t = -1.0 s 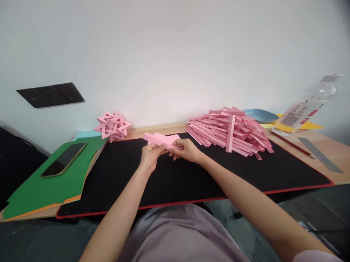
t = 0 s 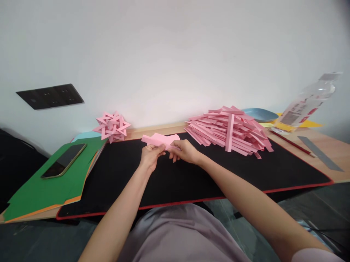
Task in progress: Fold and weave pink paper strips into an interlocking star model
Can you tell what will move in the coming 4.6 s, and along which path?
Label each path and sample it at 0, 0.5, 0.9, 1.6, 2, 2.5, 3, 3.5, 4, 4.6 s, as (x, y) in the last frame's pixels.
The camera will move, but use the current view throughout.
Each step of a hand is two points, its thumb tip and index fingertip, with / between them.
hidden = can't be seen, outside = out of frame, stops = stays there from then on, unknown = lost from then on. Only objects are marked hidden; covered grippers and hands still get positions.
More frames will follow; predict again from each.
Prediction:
pink paper strip: (160, 143) (156, 142) (156, 144) (155, 142) (157, 142) (161, 144) (153, 141) (160, 145) (170, 148) (175, 154)
left hand: (168, 145)/(165, 145) (164, 143)/(161, 142) (168, 146)/(165, 145) (167, 145)/(165, 145) (166, 144)/(163, 144) (170, 148)/(167, 149) (162, 142)/(157, 145) (167, 146)/(164, 146) (167, 144)/(165, 149) (169, 144)/(166, 151)
right hand: (167, 149)/(171, 153) (168, 150)/(170, 152) (167, 150)/(172, 152) (167, 151)/(173, 152) (168, 152)/(171, 153) (169, 153)/(170, 155) (170, 150)/(171, 152) (170, 149)/(171, 145) (169, 151)/(172, 152) (168, 153)/(171, 156)

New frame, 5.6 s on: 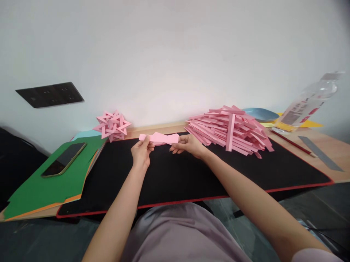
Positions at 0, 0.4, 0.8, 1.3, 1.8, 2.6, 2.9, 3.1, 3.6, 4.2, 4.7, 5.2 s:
pink paper strip: (159, 139) (170, 137) (170, 139) (173, 136) (183, 128) (165, 141) (167, 141) (168, 141) (172, 148) (174, 147) (168, 145) (166, 142)
left hand: (152, 135)/(151, 141) (167, 143)/(162, 140) (169, 145)/(165, 142) (168, 144)/(163, 140) (157, 139)/(152, 138) (159, 137)/(160, 139) (162, 138)/(163, 140) (162, 138)/(164, 140) (169, 143)/(169, 144) (169, 144)/(169, 143) (167, 142)/(165, 142) (163, 139)/(162, 140)
right hand: (172, 145)/(172, 146) (175, 136)/(176, 140) (171, 142)/(172, 145) (173, 137)/(174, 143) (184, 128)/(183, 134) (177, 145)/(169, 141) (176, 137)/(172, 138) (177, 133)/(173, 139) (171, 145)/(168, 140) (172, 144)/(167, 142) (171, 151)/(169, 148) (170, 157)/(168, 152)

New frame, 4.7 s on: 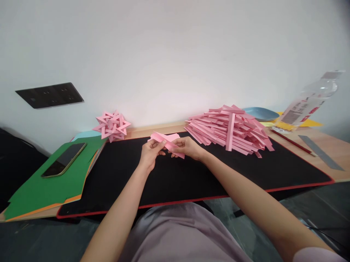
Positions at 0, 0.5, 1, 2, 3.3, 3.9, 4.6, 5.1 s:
pink paper strip: (168, 145) (166, 142) (163, 142) (162, 143) (163, 142) (164, 142) (160, 141) (159, 139)

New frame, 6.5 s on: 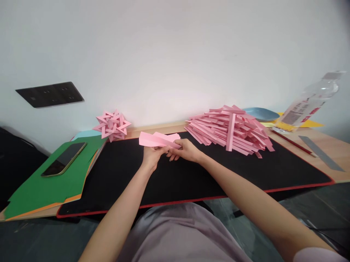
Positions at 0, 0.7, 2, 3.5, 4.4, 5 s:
pink paper strip: (159, 142) (157, 140) (163, 140) (176, 152) stops
left hand: (170, 146)/(166, 143) (168, 145)/(164, 143) (158, 137)/(154, 134) (167, 143)/(164, 144) (169, 144)/(165, 145) (168, 144)/(167, 143)
right hand: (167, 150)/(169, 152) (170, 155)/(166, 150) (169, 153)/(169, 153) (169, 154)/(171, 157) stops

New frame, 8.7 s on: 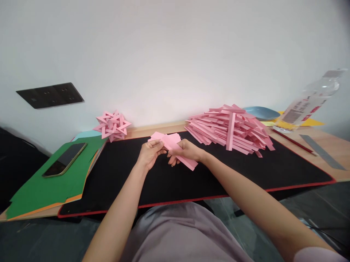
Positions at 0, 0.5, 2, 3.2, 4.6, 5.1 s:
pink paper strip: (180, 154) (181, 154) (180, 155) (181, 156) (184, 159) (184, 164)
left hand: (167, 143)/(166, 143) (167, 143)/(167, 143) (166, 142)/(163, 142) (168, 143)/(164, 142) (173, 145)/(166, 153) (172, 144)/(168, 154)

